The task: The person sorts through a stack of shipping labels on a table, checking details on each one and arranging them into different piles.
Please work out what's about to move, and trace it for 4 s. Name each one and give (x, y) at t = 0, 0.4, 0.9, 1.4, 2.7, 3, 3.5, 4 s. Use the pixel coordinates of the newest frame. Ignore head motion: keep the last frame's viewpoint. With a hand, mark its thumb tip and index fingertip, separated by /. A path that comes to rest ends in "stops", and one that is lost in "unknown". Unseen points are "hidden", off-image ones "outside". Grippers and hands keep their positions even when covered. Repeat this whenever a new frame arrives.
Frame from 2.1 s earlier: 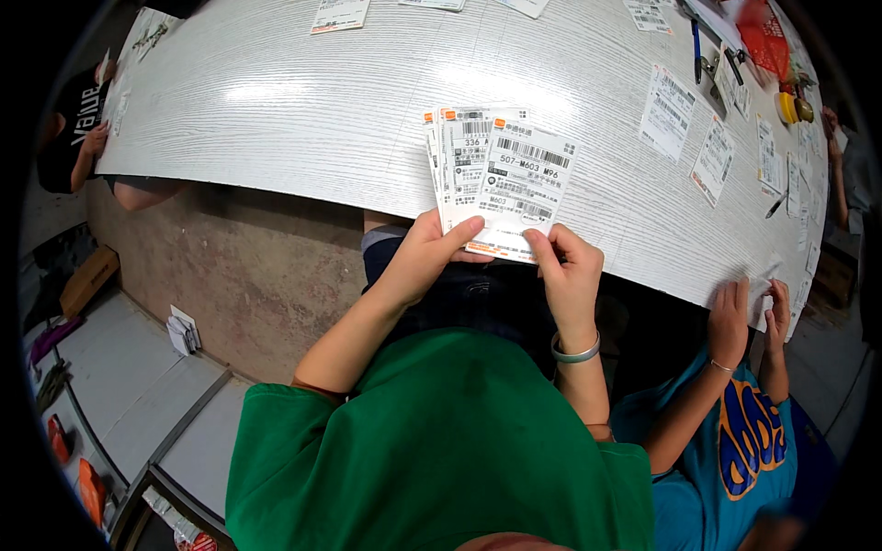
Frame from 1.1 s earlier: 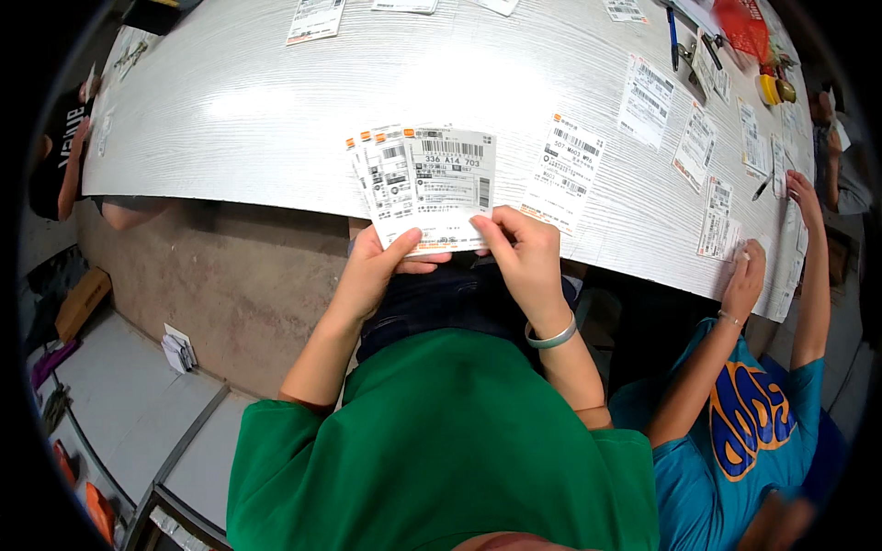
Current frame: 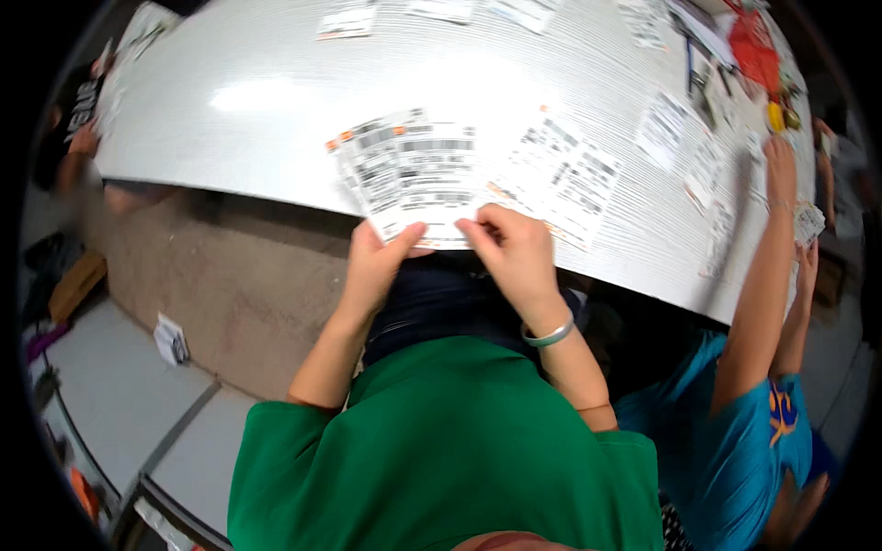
stack of shipping labels: (409, 179) (385, 168) (375, 171) (391, 166) (419, 169) (403, 171) (370, 170) (319, 177)
shipping label 336 A14: (533, 163) (533, 163) (530, 152) (593, 184) stops
shipping label 132-036: (438, 185) (414, 173) (407, 173) (423, 166) (522, 152) stops
shipping label 360 N66: hidden hidden hidden hidden (442, 172) (453, 169) (455, 137) (453, 138)
shipping label 760-K47: hidden hidden hidden hidden (391, 167) (398, 168) (381, 169) (399, 119)
left hand: (418, 225)/(420, 206) (403, 213)/(401, 194) (396, 214)/(394, 197) (412, 211)/(411, 194) (442, 218)/(440, 197) (423, 212)/(435, 198) (393, 209)/(399, 190) (349, 209)/(356, 191)
right hand: (462, 227)/(477, 231) (460, 238)/(485, 189) (474, 230)/(495, 194) (572, 243)/(570, 224) (470, 215)/(485, 217) (467, 208)/(485, 219) (484, 162)/(502, 170) (416, 150)/(444, 161)

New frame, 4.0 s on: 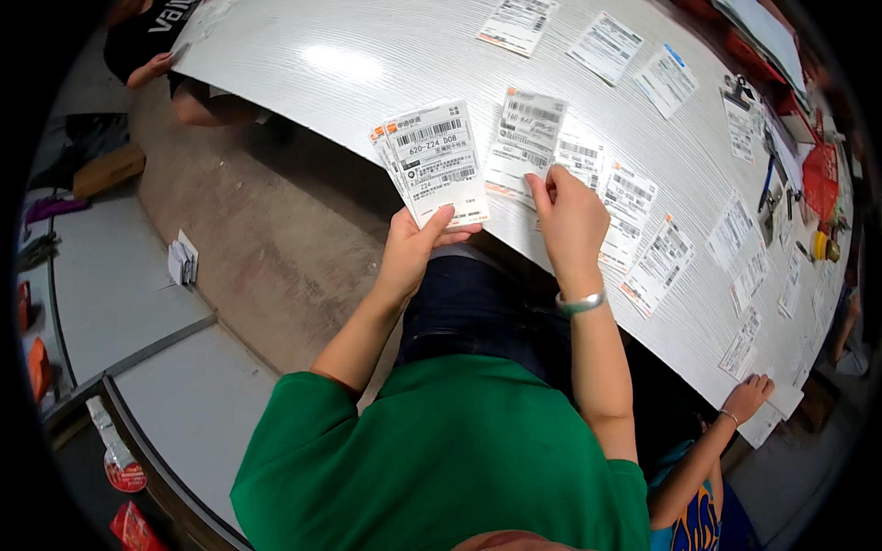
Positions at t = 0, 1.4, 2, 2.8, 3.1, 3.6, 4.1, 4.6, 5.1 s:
stack of shipping labels: (431, 167) (393, 158) (412, 89) (452, 149) (490, 189) (381, 153) (477, 186) (532, 208) (571, 205)
shipping label 735 906: hidden (437, 156) (723, 272) (703, 316) (692, 311) stops
shipping label 901 G17: hidden (387, 159) (415, 91) (458, 152) (499, 195) (392, 157) (492, 196) (562, 230) (724, 339)
shipping label 538 B51: hidden hidden hidden hidden hidden hidden hidden (508, 198) (575, 210)
left hand: (452, 209)/(459, 194) (427, 194)/(432, 178) (420, 121)/(425, 118) (463, 188)/(469, 183) (489, 229)/(497, 222) (405, 191)/(411, 170) (495, 242)/(499, 225) (542, 269)/(545, 244) (570, 256)/(575, 243)
right hand: (531, 179)/(550, 198) (461, 188)/(482, 192) (705, 298)/(696, 290) (689, 340)/(680, 338) (690, 337)/(695, 345) (608, 532)/outside (647, 440)/(644, 453) (580, 282)/(588, 283) (704, 358)/(697, 354)

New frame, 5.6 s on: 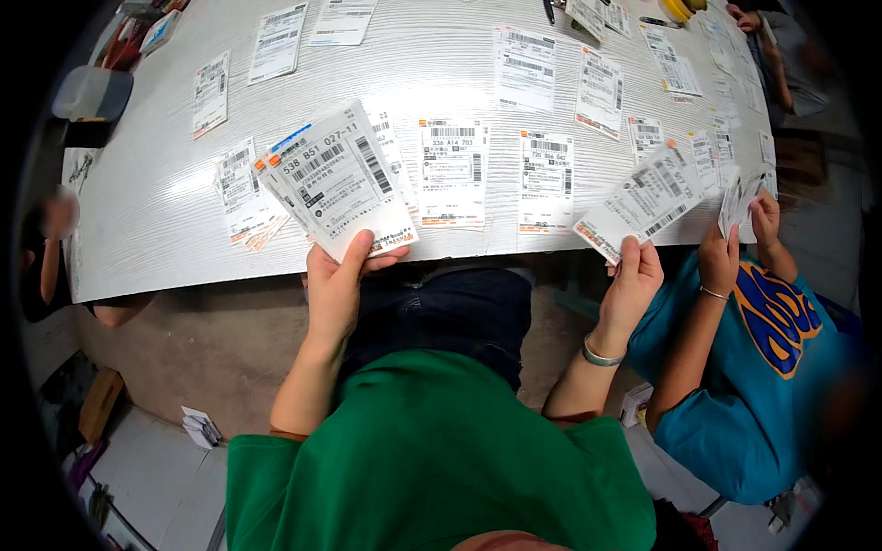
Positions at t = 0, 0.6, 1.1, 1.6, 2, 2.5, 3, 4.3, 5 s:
stack of shipping labels: (335, 182) (434, 179) (450, 181) (446, 182) (468, 183) (430, 270) (235, 360) (192, 223) (168, 245)
shipping label 901 G17: (639, 201) (549, 173) hidden hidden hidden hidden hidden hidden hidden
shipping label 538 B51: (343, 182) (484, 194) (549, 182) stops
shipping label 548C-L11: hidden (430, 187) (496, 195) (637, 199) (611, 205) (529, 168) (219, 220) hidden (195, 180)
shipping label 700 M108: hidden hidden hidden (457, 188) (480, 189) (440, 274) (241, 358) (196, 223) (171, 243)
left hand: (363, 230)/(371, 214) (470, 235)/(466, 210) (484, 235)/(479, 210) (455, 225)/(461, 210) (472, 229)/(476, 214) (415, 312)/(426, 296) (267, 374)/(255, 358) (199, 248)/(209, 229) (184, 267)/(194, 252)
right hand: (630, 236)/(620, 236) (522, 234)/(533, 229) (527, 227)/(542, 230) (633, 227)/(624, 226) (616, 229)/(629, 241) (535, 197)/(539, 215) (229, 251)/(246, 240) (327, 283)/(326, 274) (282, 282)/(269, 247)

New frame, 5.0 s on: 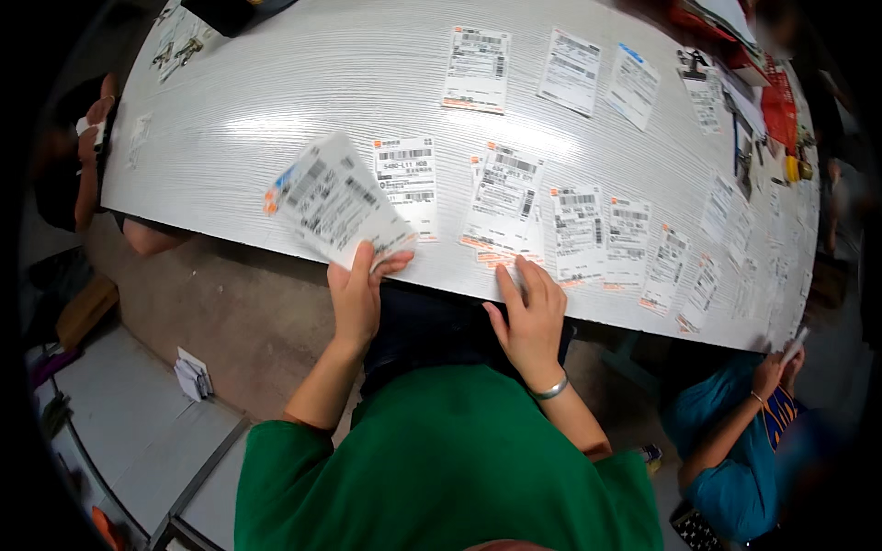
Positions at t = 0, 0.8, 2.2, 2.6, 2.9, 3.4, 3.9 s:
stack of shipping labels: (338, 204) (384, 224) (398, 194) (424, 199) (374, 186) (253, 209) (237, 247)
shipping label 700 M108: (345, 204) (387, 227) (560, 282) (599, 300) (551, 318) (428, 319) (304, 209)
blue-header ZTO shipping label: hidden (360, 199) (405, 196) (430, 201) (379, 186) (257, 207) (241, 246)
left hand: (362, 244)/(374, 228) (409, 273)/(412, 253) (416, 244)/(424, 231) (437, 249)/(444, 237) (396, 237)/(399, 215) (286, 243)/(290, 220) (266, 272)/(278, 253)
right hand: (496, 306)/(508, 269) (452, 259)/(456, 253) (536, 312)/(547, 305) (570, 331)/(579, 336) (540, 343)/(550, 341) (464, 329)/(457, 315) (363, 228)/(350, 210)

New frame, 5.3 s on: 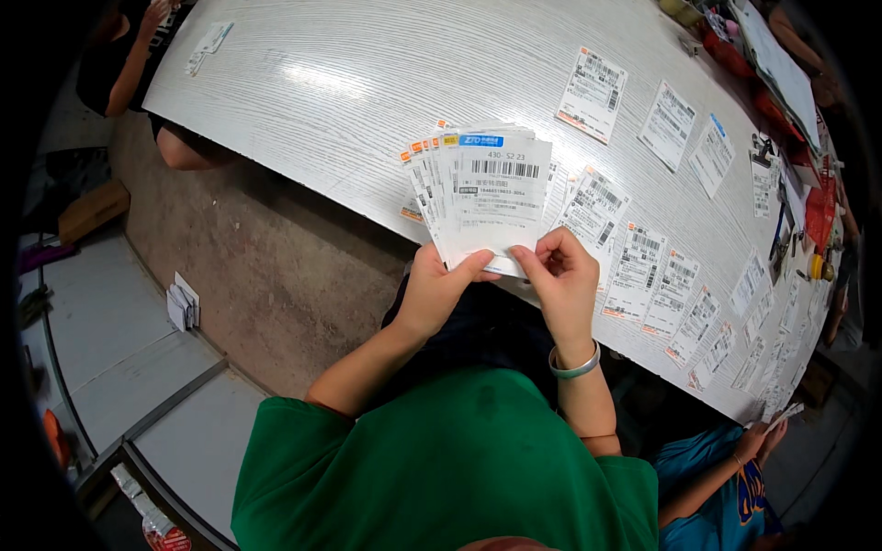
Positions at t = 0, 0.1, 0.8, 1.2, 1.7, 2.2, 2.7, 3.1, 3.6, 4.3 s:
stack of shipping labels: (475, 200) (480, 202) (405, 181) (321, 178) (266, 194) (270, 190) (352, 163) (397, 157) (427, 170) (430, 188)
blue-header ZTO shipping label: (502, 202) (506, 205) (513, 161) (479, 72) (383, 143) (381, 150) (374, 154) stops
left hand: (485, 254)/(491, 233) (488, 254)/(494, 232) (415, 224)/(429, 208) (340, 217)/(354, 201) (289, 225)/(303, 209) (293, 224)/(302, 205) (363, 206)/(368, 188) (408, 203)/(409, 188) (431, 219)/(434, 204) (438, 244)/(444, 226)
right hand: (518, 250)/(532, 255) (524, 251)/(537, 262) (528, 205)/(538, 226) (490, 97)/(498, 123) (396, 177)/(418, 193) (379, 212)/(381, 176) (453, 276)/(457, 261) (479, 318)/(483, 310) (479, 318)/(485, 310) (509, 321)/(509, 310)

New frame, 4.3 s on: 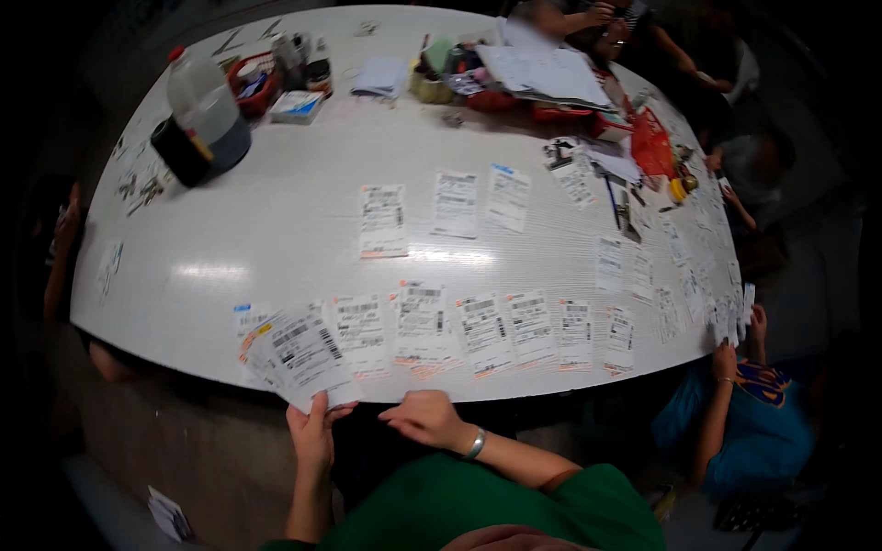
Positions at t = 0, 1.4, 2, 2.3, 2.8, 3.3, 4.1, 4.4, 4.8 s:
stack of shipping labels: (298, 355) (364, 366) (372, 356) (380, 355) (388, 353) (410, 374) (387, 456) (372, 449) (357, 402)
left hand: (319, 392)/(321, 378) (367, 398)/(376, 384) (376, 388)/(380, 377) (382, 391)/(389, 377) (386, 388)/(395, 375) (398, 410)/(409, 402) (382, 447)/(392, 435) (373, 443)/(381, 433) (362, 428)/(360, 409)
right hand: (396, 423)/(391, 415) (403, 387)/(416, 391) (429, 367)/(426, 373) (416, 374)/(426, 378) (433, 372)/(440, 375) (435, 395)/(454, 398) (420, 437)/(413, 428) (413, 438)/(419, 428) (420, 430)/(432, 420)

